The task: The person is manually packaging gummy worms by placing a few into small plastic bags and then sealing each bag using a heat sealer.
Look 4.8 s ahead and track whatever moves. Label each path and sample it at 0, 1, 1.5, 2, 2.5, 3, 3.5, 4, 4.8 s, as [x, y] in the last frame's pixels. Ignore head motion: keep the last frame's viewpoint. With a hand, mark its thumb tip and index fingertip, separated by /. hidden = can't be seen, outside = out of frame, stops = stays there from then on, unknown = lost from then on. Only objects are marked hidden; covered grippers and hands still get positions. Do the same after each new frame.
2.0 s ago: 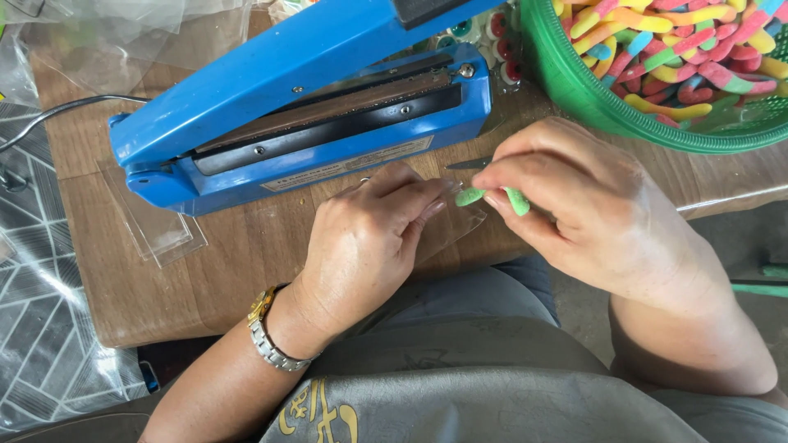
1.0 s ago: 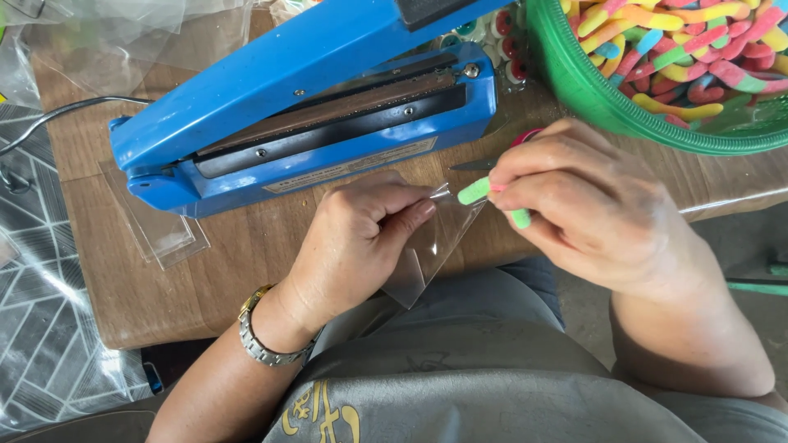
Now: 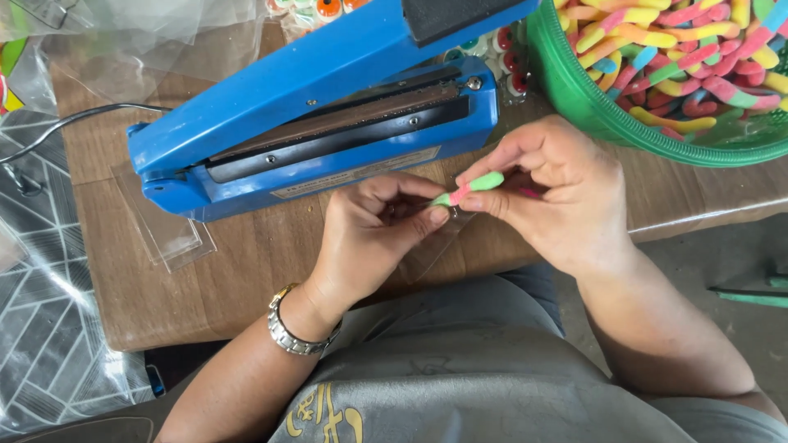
small clear plastic bag: [433, 240] [422, 211] [414, 211] [422, 224] [422, 221] [418, 236] [405, 233] [438, 211] [425, 226]
green and pink gummy worm: [463, 192] [413, 214] [407, 214] [417, 228] [413, 228] [403, 243] [395, 243] [425, 220] [420, 231]
yellow and pink gummy worm: hidden hidden [620, 79] [458, 175] [480, 178] [442, 198] [419, 207] [451, 180] [419, 199]
left hand: [448, 216]/[445, 199] [422, 197]/[414, 191] [411, 197]/[406, 184] [424, 210]/[423, 199] [426, 210]/[420, 194] [426, 204]/[424, 195] [418, 191]/[416, 189] [443, 238]/[434, 225] [436, 244]/[434, 228]
right hand: [458, 209]/[487, 170] [614, 37]/[604, 16] [636, 55]/[698, 7] [468, 193]/[484, 193] [483, 194]/[501, 188] [443, 211]/[452, 206] [434, 219]/[452, 218] [454, 190]/[481, 187] [443, 214]/[459, 201]

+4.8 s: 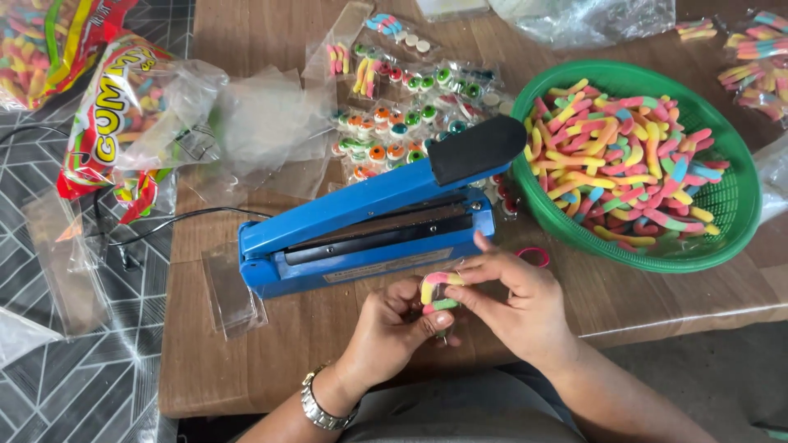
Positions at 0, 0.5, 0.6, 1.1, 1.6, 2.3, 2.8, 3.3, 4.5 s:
small clear plastic bag: [441, 302] [446, 301] [442, 299] [442, 307] [438, 307] [445, 308] [441, 292] [441, 285] [434, 289]
green and pink gummy worm: [437, 306] [426, 308] hidden hidden hidden [441, 316] [437, 300] [444, 288] [433, 295]
yellow and pink gummy worm: [437, 279] [449, 282] [448, 284] [445, 299] [434, 297] [442, 291] [444, 281] [443, 274] [434, 284]
left hand: [449, 316]/[448, 306] [443, 313]/[442, 299] [442, 308]/[443, 296] [439, 321]/[436, 298] [454, 326]/[440, 281] [434, 330]/[440, 300] [420, 297]/[413, 299] [436, 307]/[423, 299] [414, 298]/[420, 277]
right hand: [454, 292]/[466, 282] [469, 295]/[465, 274] [470, 296]/[467, 278] [467, 301]/[464, 290] [452, 307]/[453, 280] [465, 281]/[459, 280] [469, 277]/[465, 270] [468, 270]/[467, 262] [458, 297]/[455, 288]

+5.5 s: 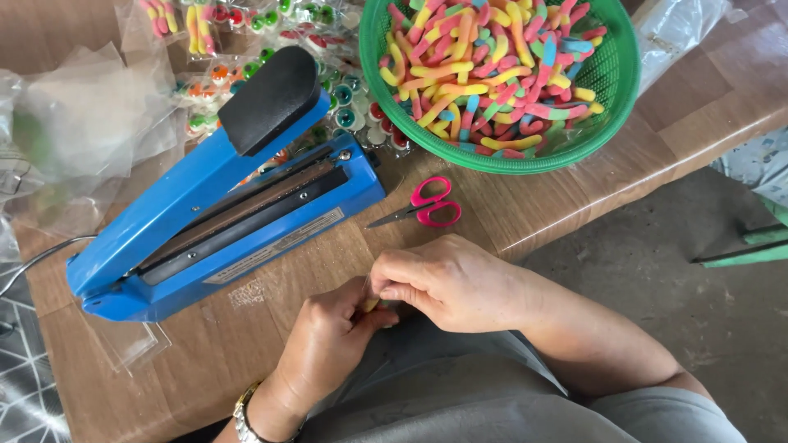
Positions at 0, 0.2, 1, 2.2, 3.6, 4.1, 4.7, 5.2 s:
small clear plastic bag: [373, 303] [389, 315] [368, 275] [332, 229] [347, 247] [355, 261] [352, 273] [355, 258]
green and pink gummy worm: [382, 313] [395, 320] [367, 285] [322, 250] [342, 264] [360, 270] [352, 285] [355, 269]
yellow and pink gummy worm: [371, 307] [383, 315] [358, 283] [316, 248] [337, 259] [355, 267] [352, 268] [349, 270]
yellow and orange gummy worm: hidden hidden hidden [471, 77] [356, 226] [347, 247] [354, 271] [352, 255]
left hand: [393, 317]/[374, 311] [388, 324]/[399, 304] [361, 303]/[380, 273] [294, 253]/[298, 249] [322, 263]/[325, 241] [351, 284]/[351, 263] [342, 287]/[350, 267] [351, 282]/[347, 261]
right hand: [384, 291]/[382, 291] [382, 290]/[385, 295] [380, 276]/[380, 269] [491, 82]/[495, 76] [379, 220]/[377, 210] [380, 241]/[360, 233] [389, 240]/[356, 253] [381, 247]/[376, 229]

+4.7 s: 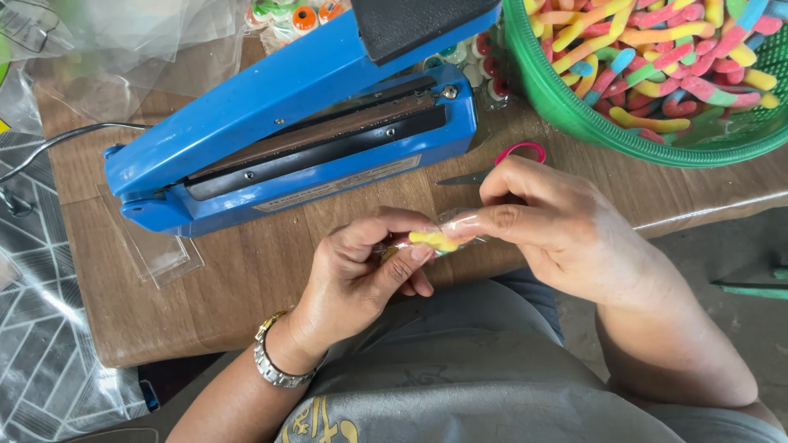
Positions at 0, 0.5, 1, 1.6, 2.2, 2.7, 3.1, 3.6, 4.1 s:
small clear plastic bag: [437, 239] [445, 222] [425, 228] [406, 238] [417, 221] [409, 222] [415, 201] [404, 203] [390, 211]
green and pink gummy worm: [433, 252] [439, 234] [423, 253] [404, 276] [422, 232] [417, 227] [413, 223] [407, 217] hidden
yellow and pink gummy worm: [433, 232] [431, 233] [425, 241] hidden hidden hidden hidden [402, 214] hidden
yellow and orange gummy worm: [441, 237] [444, 218] [419, 226] [401, 237] [413, 222] [403, 229] [414, 207] [398, 205] [388, 217]
left hand: [424, 252]/[434, 231] [432, 248]/[429, 222] [433, 257]/[427, 220] [427, 247]/[433, 222] [415, 254]/[409, 212] [391, 234]/[402, 217] [394, 231]/[374, 229] [406, 247]/[368, 191] [386, 232]/[372, 214]
right hand: [490, 210]/[450, 218] [482, 217]/[482, 195] [449, 243]/[462, 192] [419, 236]/[426, 213] [431, 206]/[441, 200] [424, 223]/[444, 221] [444, 182]/[478, 181] [437, 170]/[467, 174] [429, 200]/[452, 203]

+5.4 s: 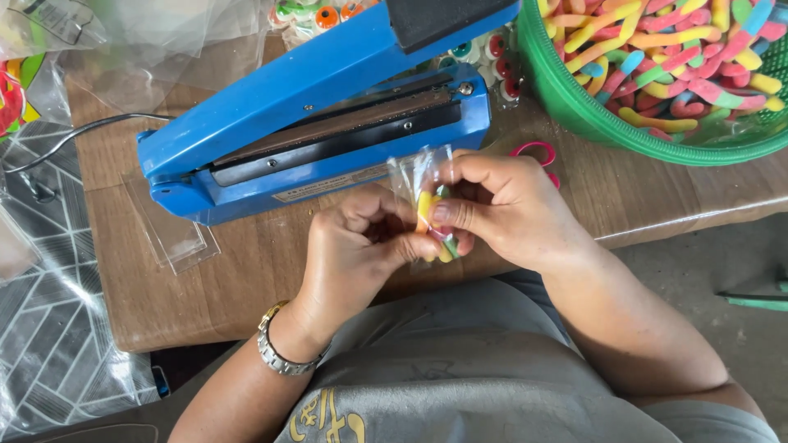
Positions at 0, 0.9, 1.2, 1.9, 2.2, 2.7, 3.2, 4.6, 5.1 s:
small clear plastic bag: [428, 203] [436, 205] [430, 210] [405, 239] [395, 229] [400, 203] [382, 160] [393, 168] [393, 172]
green and pink gummy worm: [448, 228] [451, 212] [447, 214] [433, 218] [428, 219] [419, 222] [398, 166] [406, 171] [405, 175]
yellow and pink gummy worm: [438, 229] [441, 212] hidden hidden hidden [407, 224] [387, 170] [394, 177] [394, 180]
yellow and orange gummy worm: [424, 220] [428, 212] [424, 216] [402, 226] [393, 231] [393, 228] [374, 172] [382, 178] [382, 182]
blue heat sealer with lever arm: [318, 121] [318, 121] [318, 121] [318, 121] [318, 121] [318, 121] [312, 126] [329, 151] [328, 150]
left hand: [438, 246]/[418, 224] [429, 236]/[419, 231] [429, 255]/[420, 222] [425, 244]/[410, 229] [404, 234]/[401, 222] [415, 244]/[414, 231] [398, 177]/[411, 193] [416, 207]/[422, 209] [418, 211]/[422, 213]
right hand: [429, 212]/[423, 194] [431, 199]/[427, 195] [421, 206]/[417, 195] [399, 221]/[402, 213] [407, 219]/[410, 210] [412, 165]/[409, 179] [468, 79]/[487, 64] [413, 12]/[430, 28] [415, 10]/[427, 39]

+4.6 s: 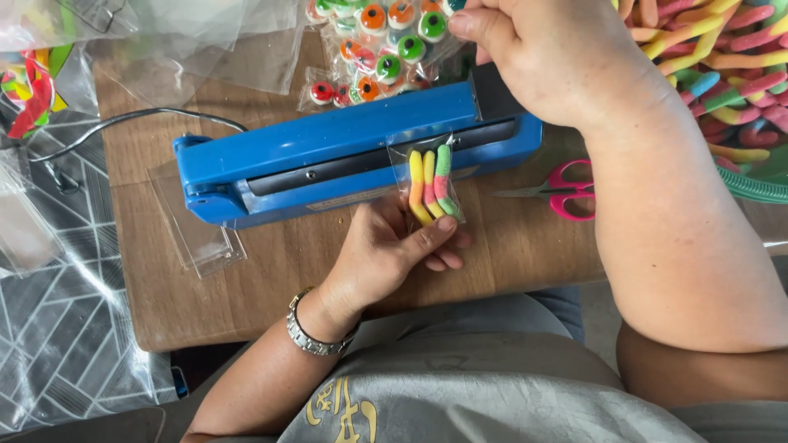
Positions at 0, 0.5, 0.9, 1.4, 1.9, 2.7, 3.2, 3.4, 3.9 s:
blue heat sealer with lever arm: [361, 158] [360, 157] [360, 154] [361, 157] [361, 152] [360, 142] stops
right hand: [464, 15]/[480, 32] [466, 13]/[475, 44] [469, 13]/[477, 43] [472, 12]/[470, 45] outside/[529, 1] [415, 257]/[417, 131] [418, 243]/[402, 128] [462, 208]/[464, 117] [431, 130]/[434, 127]

